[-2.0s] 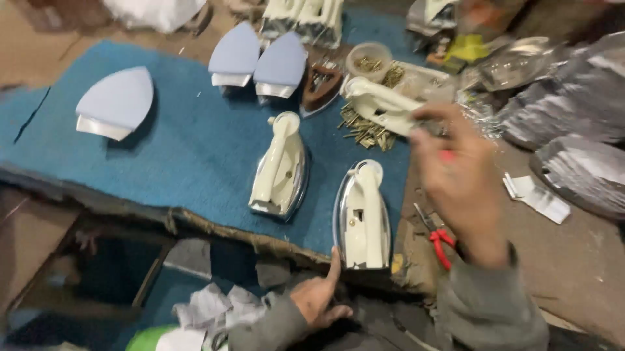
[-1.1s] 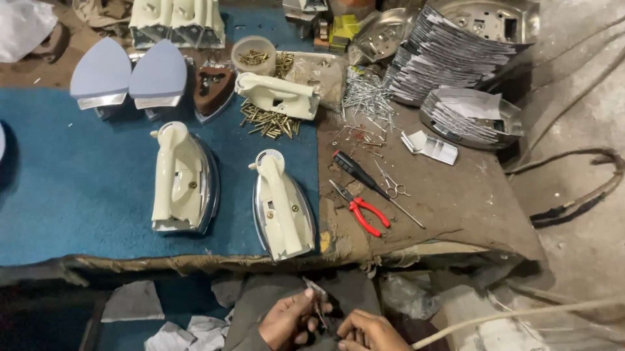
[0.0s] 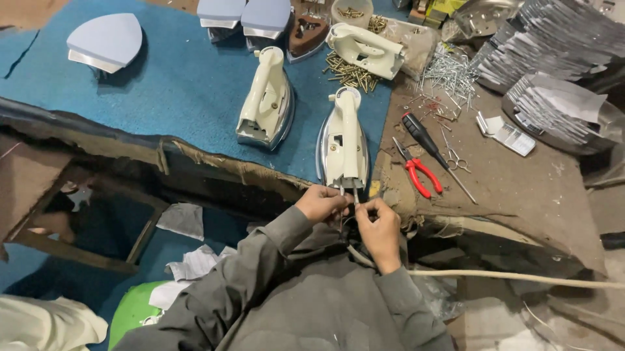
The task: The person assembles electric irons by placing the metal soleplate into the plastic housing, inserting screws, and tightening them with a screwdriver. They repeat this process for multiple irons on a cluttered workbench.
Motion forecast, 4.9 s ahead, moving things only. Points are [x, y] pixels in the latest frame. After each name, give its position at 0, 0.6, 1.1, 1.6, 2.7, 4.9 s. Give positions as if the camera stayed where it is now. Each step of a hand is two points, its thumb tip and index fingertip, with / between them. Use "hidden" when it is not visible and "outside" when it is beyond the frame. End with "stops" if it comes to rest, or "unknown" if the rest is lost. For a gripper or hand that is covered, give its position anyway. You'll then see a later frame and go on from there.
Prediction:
assembled cream electric iron: [343, 141] [341, 145] [345, 133] [352, 144] [470, 175] [534, 164]
power cord with test leads: [376, 267] [381, 266] hidden hidden [408, 282] [408, 282]
right hand: [364, 204]/[362, 211] [337, 108]/[362, 94] [336, 94]/[358, 74] [370, 163]/[377, 142] [484, 168]/[489, 157] [347, 163]/[349, 156]

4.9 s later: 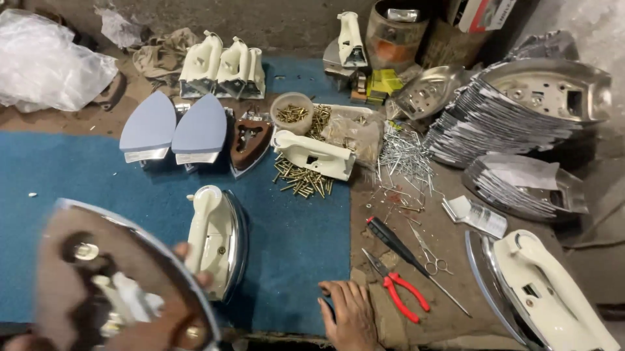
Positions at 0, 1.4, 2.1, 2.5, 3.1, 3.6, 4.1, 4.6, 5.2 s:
iron soleplate with brown heating block: [122, 288] [321, 306] [318, 316] stops
chrome iron cover shell: [525, 185] [525, 185] [525, 185] [525, 185] [525, 185] [525, 185] [504, 175] [420, 246] outside
thin metal pin: hidden [432, 215] [263, 308] [291, 270] [314, 294] [308, 296] [304, 282] stops
white wrapping paper sheet: [522, 172] [522, 172] [522, 172] [522, 172] [522, 172] [522, 172] [517, 196] [510, 230] outside
left hand: [109, 314]/[127, 305] [313, 337]/[307, 292] [273, 321]/[281, 306] [296, 280]/[301, 273] [305, 297]/[309, 287] [306, 300]/[303, 280] [269, 304]/[247, 274] outside/[265, 298] outside
right hand: [318, 298]/[319, 287] [426, 194]/[419, 187] outside outside outside [472, 227]/[469, 215] [498, 168]/[508, 159] [500, 267]/[457, 252] outside

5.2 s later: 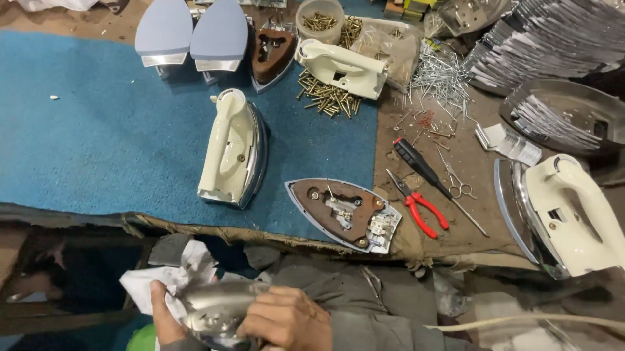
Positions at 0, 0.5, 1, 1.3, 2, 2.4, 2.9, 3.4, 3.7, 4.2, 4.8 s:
iron soleplate with brown heating block: [344, 214] [344, 214] [344, 214] [344, 214] [344, 214] [344, 214] [325, 238] [320, 237] [317, 240] [327, 238] [302, 202]
chrome iron cover shell: [223, 310] [226, 269] [262, 261] [324, 215] [348, 212] [342, 221] [339, 225] [336, 232] [338, 233] [345, 234] [327, 212]
white wrapping paper sheet: [156, 285] [159, 332] [159, 332] [159, 332] hidden hidden hidden hidden hidden hidden hidden
left hand: [158, 282]/[181, 277] outside/[177, 325] [260, 286]/[254, 227] [290, 254]/[245, 161] [309, 221]/[304, 171] [304, 226]/[303, 182] [298, 223]/[299, 182] [329, 257]/[328, 225] [320, 231]/[331, 221] [322, 235]/[331, 218] [325, 251]/[329, 216]
right hand: outside/[244, 330] [301, 250]/[287, 249] [283, 319]/[308, 240] [346, 282]/[383, 193] [366, 260]/[397, 186] [356, 269]/[385, 203] [345, 275]/[381, 215] [334, 280]/[380, 234] [385, 261]/[398, 247] [379, 295]/[367, 276] [411, 196]/[421, 185]

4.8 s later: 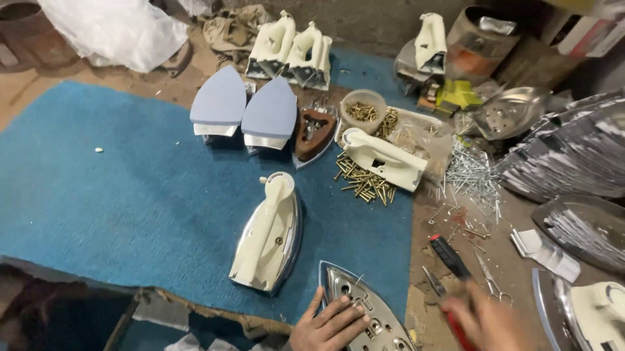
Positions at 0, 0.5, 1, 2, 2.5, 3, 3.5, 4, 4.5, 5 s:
iron soleplate with brown heating block: [356, 314] outside outside outside outside outside outside outside outside [291, 337]
chrome iron cover shell: [369, 314] [380, 329] [400, 333] [416, 305] outside [343, 343] [338, 348] [337, 332] [337, 343] [335, 338]
cream plastic iron handle housing: [384, 158] [417, 206] [432, 272] [420, 274] [380, 335] [354, 310] [352, 342] [354, 311] [358, 316] [358, 319]
left hand: outside/[368, 316] outside/[381, 312] outside/[384, 303] [399, 337]/[390, 276] [356, 343]/[343, 275] [352, 279]/[336, 246] [350, 275]/[333, 238] [354, 285]/[329, 245] [349, 287]/[338, 250] [348, 290]/[334, 246]
right hand: [447, 295]/[455, 282] [441, 206]/[442, 188] [468, 255]/[444, 246] [481, 268]/[452, 253] outside/[425, 345] outside/[375, 342] [320, 317]/[324, 273] [350, 283]/[353, 264] [320, 248]/[337, 253] [328, 251]/[334, 255]

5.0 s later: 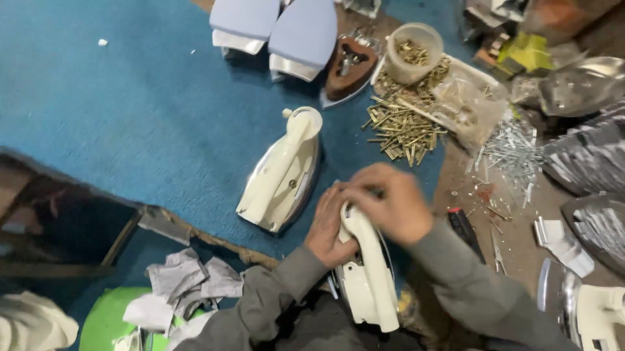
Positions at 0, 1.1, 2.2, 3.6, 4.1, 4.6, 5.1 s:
iron soleplate with brown heating block: [335, 283] [372, 220] [388, 255] [347, 276] stops
chrome iron cover shell: [340, 278] [374, 230] [386, 261] [355, 270] stops
cream plastic iron handle housing: [367, 265] [353, 231] [367, 255] stops
brass screw: hidden hidden [471, 165] [385, 254] [381, 258] [382, 260] [376, 255]
left hand: [361, 237]/[356, 190] [371, 223]/[331, 176] [375, 230]/[362, 192] [373, 227]/[357, 187] [371, 227]/[362, 194] [368, 228]/[360, 194] [375, 231]/[354, 185]
right hand: [350, 194]/[355, 200] [471, 124]/[472, 115] [453, 165]/[458, 157] [387, 267]/[384, 263] [387, 262]/[385, 250] [386, 264]/[385, 255] [396, 268]/[394, 255]

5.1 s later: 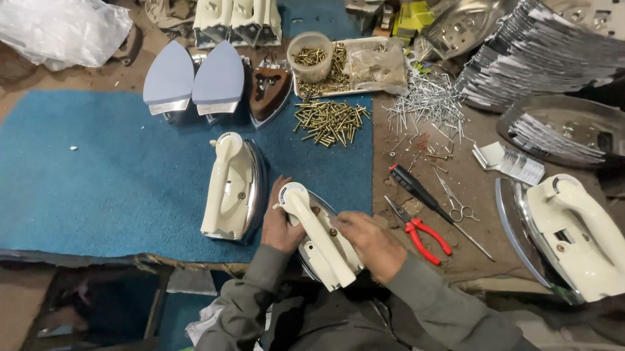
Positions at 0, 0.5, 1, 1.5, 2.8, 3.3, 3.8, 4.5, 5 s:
black screwdriver with red cap: [426, 198] [426, 198] [477, 181] [394, 203] [333, 212] [331, 226] [320, 236] [317, 227] [330, 246]
iron soleplate with brown heating block: [308, 263] [307, 256] [305, 261] [299, 260] [305, 255] [303, 262] [294, 267] [296, 271] [302, 271]
chrome iron cover shell: [312, 255] [334, 231] [330, 233] [326, 227] [309, 252] [307, 259] [296, 263] [301, 271] [307, 267]
cream plastic iron handle housing: [317, 237] [315, 235] [312, 235] [311, 234] [316, 230] [310, 235] [299, 235] [308, 249] [311, 240]
left hand: [317, 212]/[289, 181] [316, 213]/[290, 174] [311, 210]/[292, 180] [310, 210]/[288, 181] [309, 208]/[291, 180] [310, 207]/[288, 177] [305, 216]/[285, 184] [313, 195]/[300, 181] [310, 212]/[291, 184]
right hand: [347, 237]/[342, 227] [367, 260]/[370, 207] [415, 189]/[427, 171] [351, 220]/[361, 201] [322, 229]/[294, 183] [289, 259]/[299, 221] [270, 284]/[239, 252] [249, 219]/[266, 235] [308, 270]/[309, 226]

